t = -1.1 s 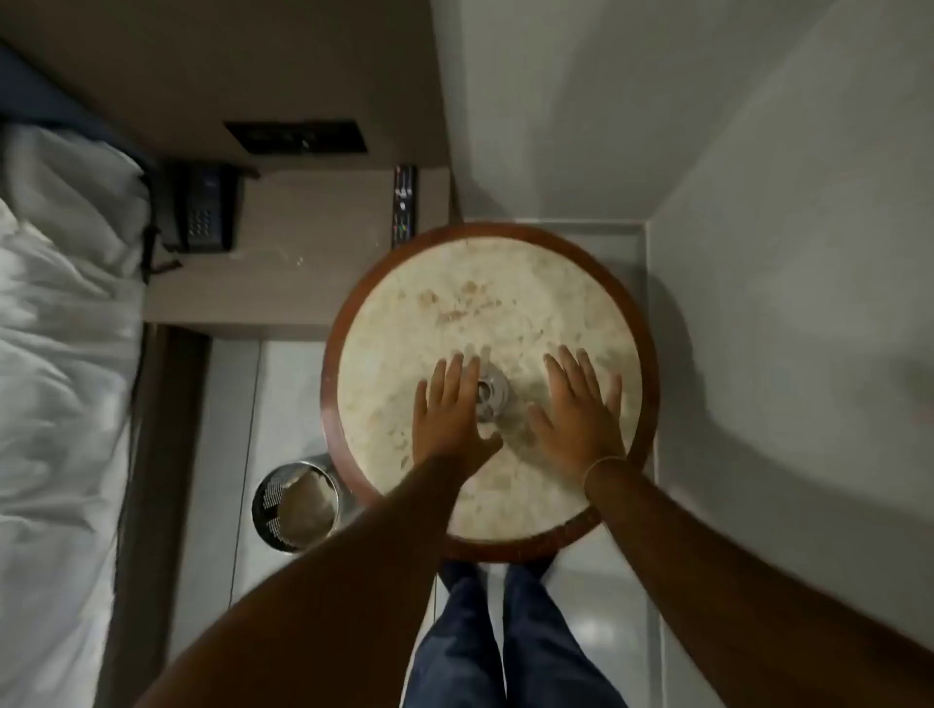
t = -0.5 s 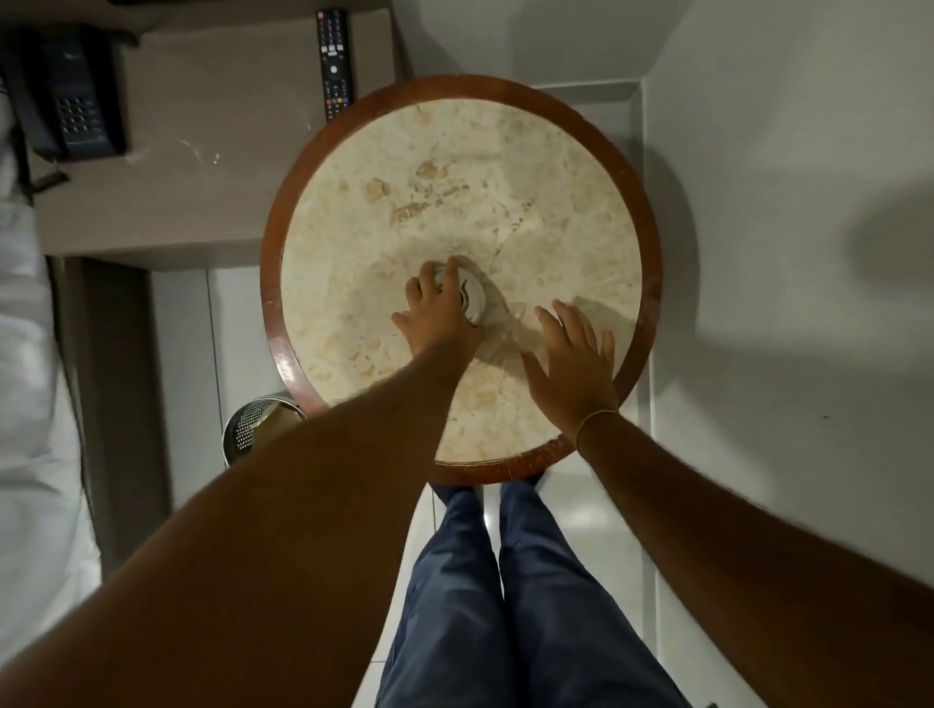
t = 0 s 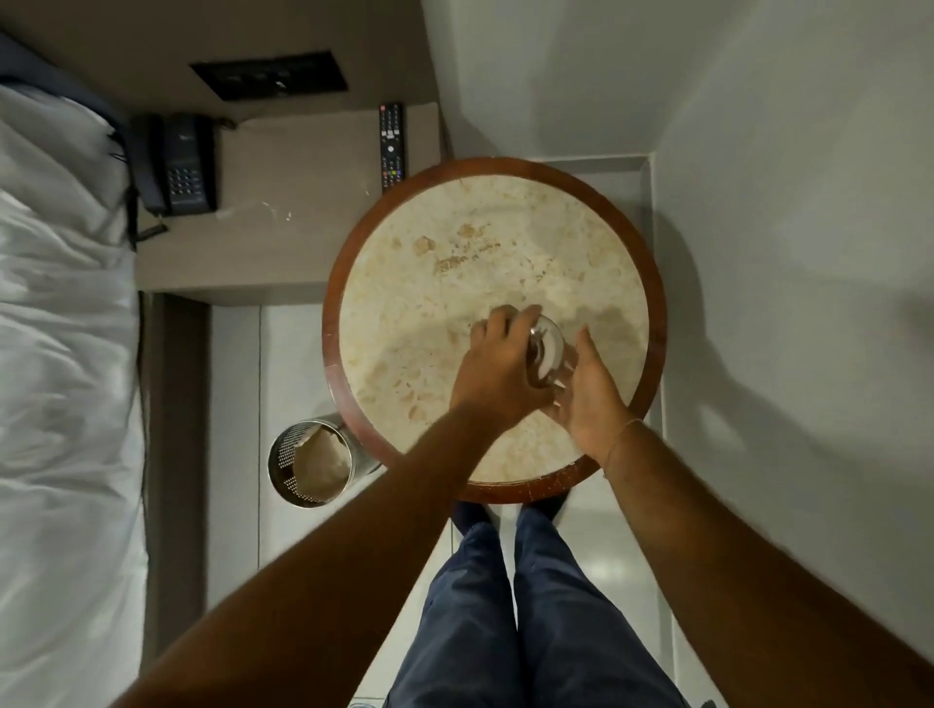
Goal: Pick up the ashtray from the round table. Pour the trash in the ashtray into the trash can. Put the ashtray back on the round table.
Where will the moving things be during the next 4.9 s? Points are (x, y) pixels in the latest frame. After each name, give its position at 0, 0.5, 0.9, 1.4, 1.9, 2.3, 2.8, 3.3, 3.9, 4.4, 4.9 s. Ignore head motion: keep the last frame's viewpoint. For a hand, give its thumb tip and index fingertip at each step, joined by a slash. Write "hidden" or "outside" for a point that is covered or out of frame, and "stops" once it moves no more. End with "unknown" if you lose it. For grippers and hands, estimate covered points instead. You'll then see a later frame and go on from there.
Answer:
steel ashtray bowl: (543, 352) (517, 391) (447, 414) (309, 460) (282, 482) (275, 489) (271, 502) (274, 509) (262, 500) (305, 467) (386, 430)
steel ashtray lid with hole: (536, 349) (501, 394) (346, 472) (316, 578) (306, 602) (311, 607) (298, 603) (295, 600) (303, 596) (237, 535) (370, 440)
left hand: (551, 389)/(529, 308) (535, 441)/(488, 342) (393, 469)/(320, 439) (342, 557)/(290, 564) (315, 583)/(288, 596) (319, 588)/(292, 603) (306, 586)/(279, 599) (302, 582)/(275, 595) (316, 578)/(279, 593) (267, 524)/(213, 511) (404, 457)/(351, 398)
right hand: (577, 328)/(531, 342) (517, 348)/(477, 372) (452, 370)/(419, 399) (282, 436)/(292, 446) (248, 503)/(271, 469) (260, 518)/(262, 472) (267, 525)/(259, 493) (270, 530)/(263, 496) (252, 525)/(256, 492) (281, 443)/(293, 454) (370, 397)/(369, 410)

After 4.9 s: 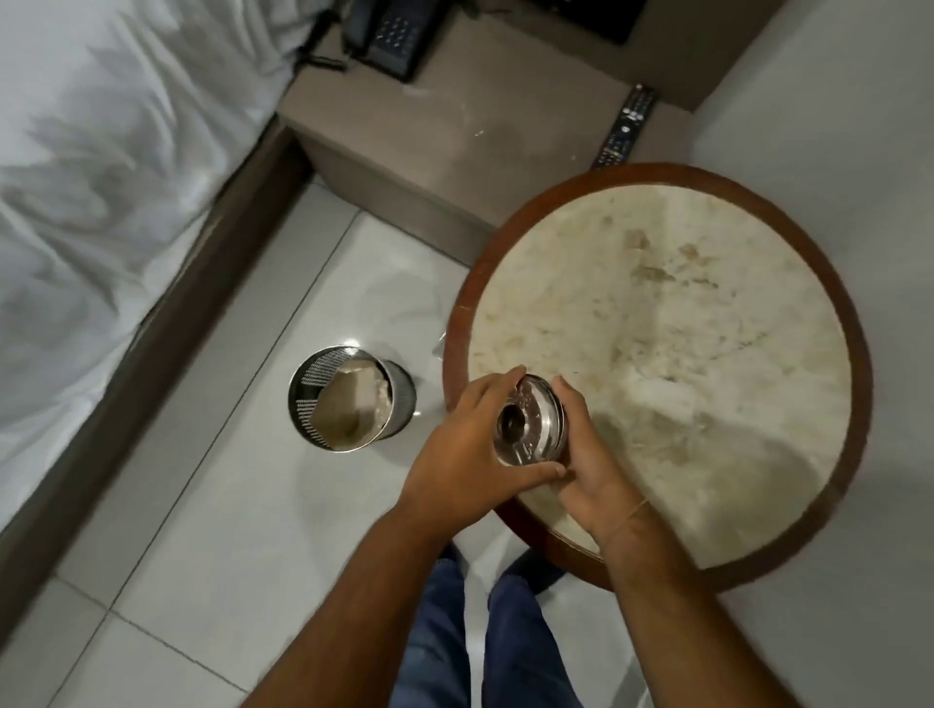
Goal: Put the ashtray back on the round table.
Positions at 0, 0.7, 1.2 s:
steel ashtray bowl: (541, 420) (681, 411) (679, 387)
steel ashtray lid with hole: (524, 422) (674, 407) (675, 382)
left hand: (566, 469)/(520, 358) (677, 453)/(681, 360) (672, 425)/(690, 345)
right hand: (548, 370)/(510, 383) (745, 416)/(708, 420) (735, 404)/(746, 394)

